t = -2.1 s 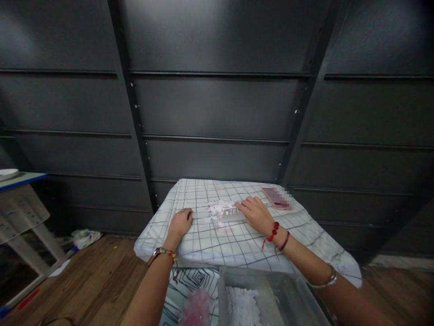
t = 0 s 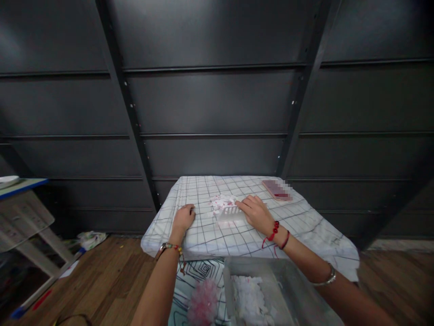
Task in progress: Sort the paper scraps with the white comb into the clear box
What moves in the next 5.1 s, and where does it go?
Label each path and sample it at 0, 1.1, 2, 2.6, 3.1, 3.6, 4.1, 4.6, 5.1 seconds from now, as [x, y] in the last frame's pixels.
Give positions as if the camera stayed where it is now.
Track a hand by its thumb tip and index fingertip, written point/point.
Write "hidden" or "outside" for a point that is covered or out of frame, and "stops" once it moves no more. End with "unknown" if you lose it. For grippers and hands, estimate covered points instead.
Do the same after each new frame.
white plastic comb: [234, 214] [237, 222] [244, 217] [238, 221] [218, 230] [217, 232] [225, 225] [231, 228] [228, 206]
pink paper scrap: [231, 224] [227, 231] [224, 238] [224, 238] [218, 243] [214, 249] hidden hidden hidden
left hand: [192, 211]/[195, 207] [192, 211]/[195, 207] [204, 218]/[202, 210] [189, 232]/[192, 218] stops
right hand: [244, 207]/[234, 205] [246, 213]/[240, 215] [251, 209]/[248, 212] [247, 214]/[238, 210] [219, 225]/[217, 225] [216, 225]/[214, 223] [226, 217]/[219, 214] [235, 216]/[225, 213] [239, 199]/[227, 194]

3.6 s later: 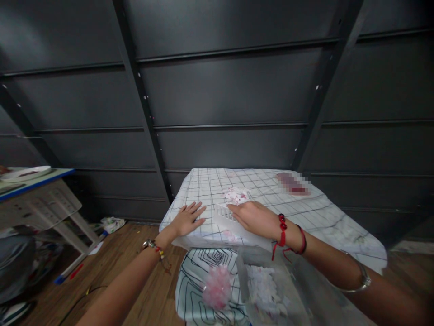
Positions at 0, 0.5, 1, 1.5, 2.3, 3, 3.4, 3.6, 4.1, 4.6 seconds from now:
white plastic comb: [234, 222] [242, 216] [249, 219] [244, 197] [244, 202] [236, 198] [234, 196] [228, 201] [231, 206] [236, 204]
right hand: [233, 215]/[231, 213] [243, 207]/[236, 204] [252, 207]/[242, 204] [255, 191]/[241, 186] [255, 195]/[240, 191] [243, 193]/[231, 189] [240, 191]/[230, 187] [236, 196]/[225, 192] [239, 199]/[229, 199] [238, 193]/[234, 191]

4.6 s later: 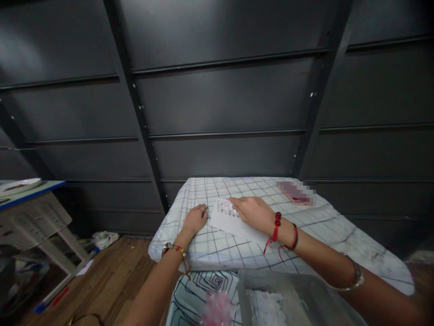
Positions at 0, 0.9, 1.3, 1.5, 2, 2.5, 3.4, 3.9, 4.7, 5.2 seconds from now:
white plastic comb: [234, 220] [256, 225] [266, 210] [262, 210] [262, 223] [268, 225] [286, 252] [284, 239] [242, 213] [243, 216]
white paper scrap: [232, 230] [232, 230] [232, 230] [232, 230] [251, 234] [260, 238] hidden hidden hidden hidden
left hand: [205, 213]/[208, 208] [205, 213]/[209, 207] [205, 212]/[208, 207] [205, 212]/[208, 207] [206, 212]/[208, 206] [211, 212]/[212, 209] [220, 241]/[218, 222] stops
right hand: [236, 207]/[231, 204] [255, 207]/[254, 210] [266, 198]/[263, 199] [270, 202]/[264, 207] [275, 211]/[268, 217] [286, 217]/[275, 220] [309, 240]/[303, 252] [300, 230]/[291, 235] [250, 210]/[242, 209] [255, 213]/[245, 211]

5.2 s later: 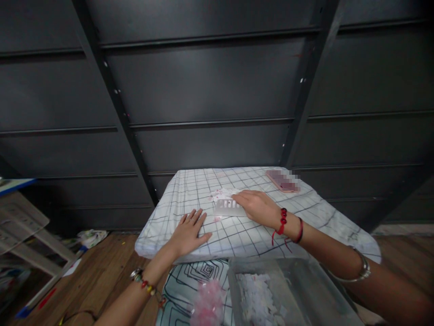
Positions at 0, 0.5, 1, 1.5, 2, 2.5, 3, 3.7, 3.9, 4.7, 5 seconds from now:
white plastic comb: [232, 207] [236, 207] [232, 211] [230, 215] [228, 224] [225, 230] [222, 240] [250, 199] [245, 199] [253, 202] [254, 202]
pink paper scrap: [217, 218] [217, 218] [217, 218] [215, 225] [213, 231] [211, 240] [210, 250] hidden hidden hidden hidden
right hand: [244, 204]/[234, 203] [249, 201]/[239, 200] [245, 208]/[233, 206] [244, 213]/[232, 212] [243, 220]/[230, 221] [240, 227]/[230, 228] [237, 237]/[228, 240] [261, 194]/[252, 192] [254, 195]/[246, 194] [265, 198]/[257, 198] [266, 198]/[259, 199]

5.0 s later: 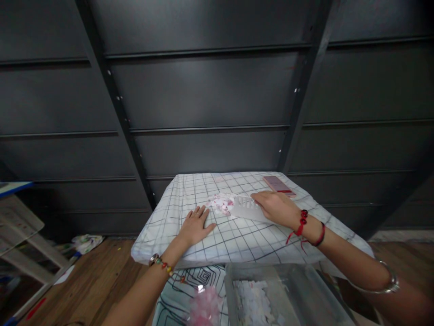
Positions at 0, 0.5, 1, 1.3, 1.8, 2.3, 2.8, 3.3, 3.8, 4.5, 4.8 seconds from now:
white plastic comb: [250, 207] [253, 211] [248, 215] [251, 223] [264, 237] [250, 202] [246, 205] [242, 203] [246, 206] stops
white paper scrap: hidden [233, 224] [233, 232] [232, 235] [244, 259] hidden hidden hidden hidden hidden hidden
right hand: [262, 203]/[256, 204] [262, 205]/[256, 207] [262, 207]/[252, 209] [263, 212]/[253, 215] [272, 223]/[266, 231] [261, 197]/[253, 196] [257, 198]/[244, 197] [254, 198]/[242, 194] [259, 200]/[245, 197] stops

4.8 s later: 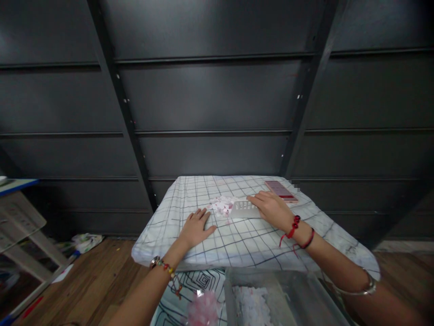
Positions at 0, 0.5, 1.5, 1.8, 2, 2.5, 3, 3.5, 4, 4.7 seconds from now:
white plastic comb: [248, 209] [244, 208] [250, 214] [248, 223] [248, 217] [238, 234] [226, 256] [249, 200] [245, 195] [243, 202]
pink paper scrap: hidden [229, 220] [228, 227] [228, 233] [228, 235] [224, 243] hidden hidden hidden hidden
right hand: [258, 203]/[247, 200] [256, 203]/[245, 201] [266, 210]/[253, 206] [266, 218]/[251, 215] [267, 215]/[252, 211] [256, 233]/[243, 230] [242, 251]/[231, 248] [261, 194]/[253, 190] [258, 194]/[248, 186] [256, 199]/[245, 194]

